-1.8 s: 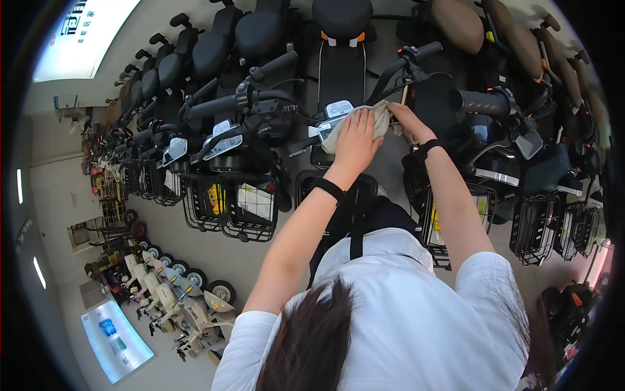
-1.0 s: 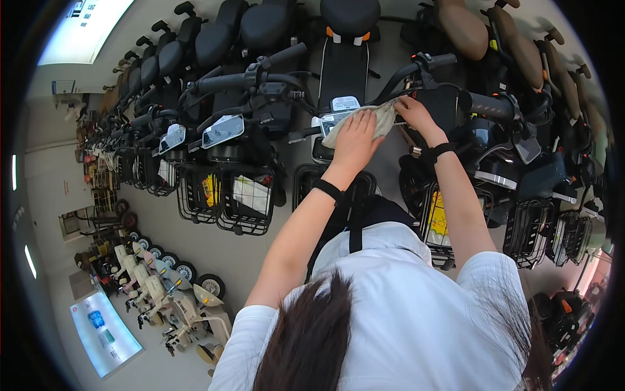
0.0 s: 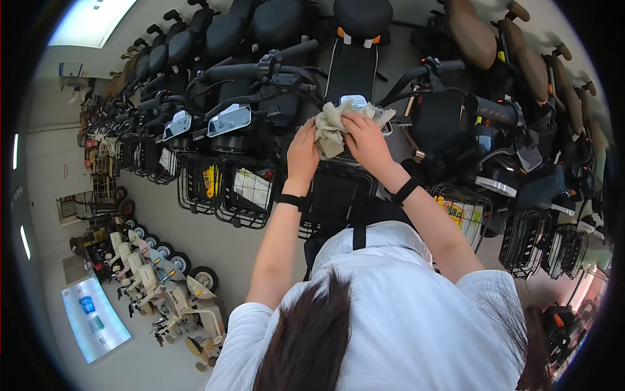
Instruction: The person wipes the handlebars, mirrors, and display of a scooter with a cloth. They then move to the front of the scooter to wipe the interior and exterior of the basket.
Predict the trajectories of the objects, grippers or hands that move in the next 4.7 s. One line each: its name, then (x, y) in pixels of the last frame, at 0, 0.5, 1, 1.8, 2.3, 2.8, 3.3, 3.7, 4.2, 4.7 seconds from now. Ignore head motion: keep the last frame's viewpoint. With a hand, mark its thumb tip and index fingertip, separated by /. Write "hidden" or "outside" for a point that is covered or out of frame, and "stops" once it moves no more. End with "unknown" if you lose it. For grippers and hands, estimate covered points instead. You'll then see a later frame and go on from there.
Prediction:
beige cleaning cloth: (334, 125) (333, 116) (298, 125) (314, 131) (303, 145) (317, 155) (379, 162) (423, 147) (396, 97) (367, 102)
left hand: (315, 140)/(319, 123) (316, 127)/(314, 123) (275, 128)/(276, 125) (305, 117)/(314, 129) (277, 144)/(288, 137) (304, 163)/(301, 159) (373, 172)/(376, 161) (389, 162)/(406, 149) (366, 135)/(372, 117) (367, 130)/(364, 115)
right hand: (348, 136)/(343, 120) (340, 130)/(336, 115) (317, 130)/(316, 122) (323, 127)/(325, 120) (328, 148)/(327, 142) (340, 159)/(331, 141) (385, 168)/(379, 159) (454, 148)/(451, 130) (421, 90)/(428, 65) (370, 103)/(373, 97)

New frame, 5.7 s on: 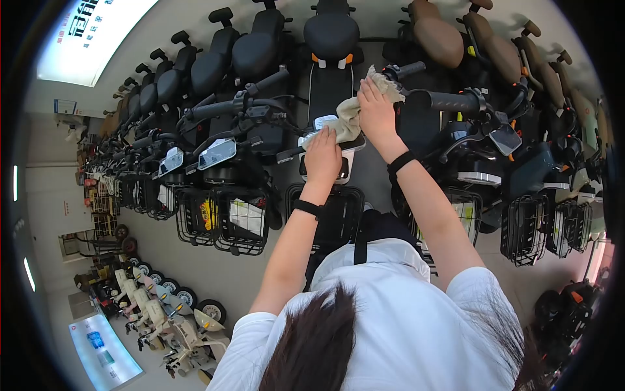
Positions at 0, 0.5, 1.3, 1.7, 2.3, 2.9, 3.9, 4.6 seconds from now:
beige cleaning cloth: (350, 117) (329, 127) (370, 101) (343, 123) (333, 121) (382, 94) (381, 95) (322, 135)
left hand: (337, 145)/(333, 130) (319, 153)/(313, 137) (358, 144)/(358, 130) (323, 149)/(321, 136) (321, 153)/(318, 138) (372, 139)/(371, 122) (337, 154)/(341, 142) (298, 162)/(298, 145)
right hand: (364, 106)/(361, 89) (342, 115)/(342, 113) (377, 99)/(369, 78) (357, 114)/(356, 96) (349, 106)/(346, 103) (409, 73)/(400, 59) (408, 90)/(403, 68) (343, 118)/(341, 115)

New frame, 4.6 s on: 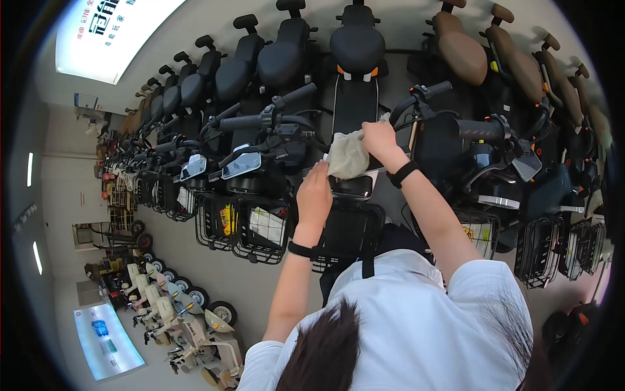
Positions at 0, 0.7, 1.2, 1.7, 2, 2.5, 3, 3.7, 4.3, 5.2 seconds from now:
beige cleaning cloth: (349, 154) (394, 127) (349, 145) (376, 130) (395, 125) (356, 148) (360, 148) (380, 132) (348, 150) (389, 127)
left hand: (324, 181)/(325, 164) (370, 167)/(375, 152) (337, 172)/(338, 160) (365, 170)/(358, 156) (391, 172)/(386, 147) (339, 173)/(334, 158) (355, 175)/(352, 157) (372, 170)/(365, 153) (345, 174)/(336, 159) (389, 168)/(383, 149)
right hand: (369, 137)/(367, 134) (411, 117)/(405, 96) (366, 139)/(367, 135) (408, 119)/(397, 111) (416, 114)/(408, 92) (374, 143)/(377, 126) (375, 136)/(370, 134) (400, 120)/(393, 101) (367, 137)/(367, 135) (411, 114)/(398, 97)

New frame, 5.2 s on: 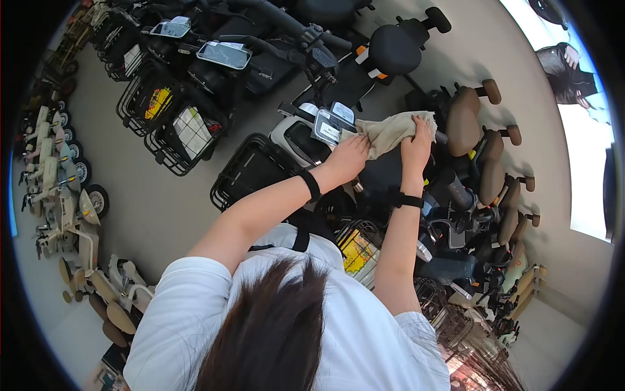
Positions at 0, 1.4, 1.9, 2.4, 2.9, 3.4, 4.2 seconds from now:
beige cleaning cloth: (388, 131) (374, 118) (375, 124) (348, 125) (335, 131) (283, 143) (257, 176)
left hand: (361, 160)/(367, 142) (346, 144)/(352, 127) (352, 152)/(357, 132) (335, 153)/(339, 133) (314, 148)/(324, 130) (245, 165)/(256, 159) (224, 182)/(234, 181)
right hand: (413, 137)/(415, 117) (407, 127)/(405, 110) (398, 120)/(399, 111) (357, 124)/(357, 116) (346, 148)/(351, 131) (306, 158)/(300, 135) (278, 193)/(281, 186)

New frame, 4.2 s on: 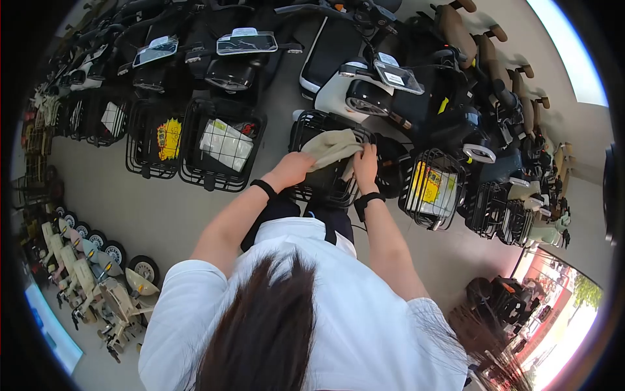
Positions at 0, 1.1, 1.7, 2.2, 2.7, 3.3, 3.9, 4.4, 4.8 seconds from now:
beige cleaning cloth: (332, 148) (318, 122) (365, 134) (364, 136) (340, 154) (333, 174) (337, 178) (354, 144) (325, 165)
left hand: (303, 168)/(312, 163) (295, 135)/(302, 124) (350, 139)/(359, 127) (347, 145)/(357, 133) (307, 167)/(324, 156) (292, 188)/(311, 186) (294, 154)/(301, 148) (291, 147)/(301, 138) (275, 191)/(278, 188)
right hand: (359, 155)/(357, 147) (333, 128)/(331, 115) (381, 148)/(379, 145) (381, 145)/(377, 131) (358, 170)/(349, 155) (342, 204)/(338, 192) (386, 182)/(390, 176) (394, 181)/(394, 170) (348, 214)/(347, 210)

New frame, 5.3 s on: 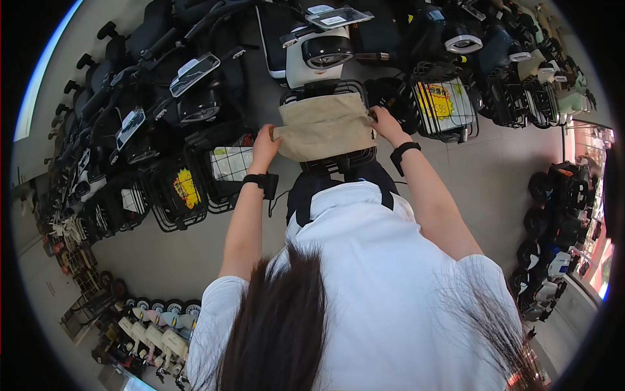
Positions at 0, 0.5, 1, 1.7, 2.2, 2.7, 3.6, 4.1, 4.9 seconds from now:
beige cleaning cloth: (324, 128) (326, 126) (322, 127) (321, 131) (326, 127) (336, 106) (351, 90) (355, 103) (349, 152)
left hand: (282, 134)/(273, 125) (291, 149)/(293, 156) (280, 156)/(280, 152) (270, 131)/(266, 124) (308, 144)/(307, 128) (311, 127)/(313, 116) (355, 109)/(354, 91) (351, 119)/(356, 101) (331, 163)/(349, 154)
right hand: (366, 123)/(367, 112) (364, 145)/(376, 133) (363, 147)/(360, 138) (370, 123)/(371, 115) (354, 137)/(349, 122) (366, 105)/(359, 97) (370, 82)/(361, 78) (378, 106)/(370, 102) (369, 172)/(367, 162)

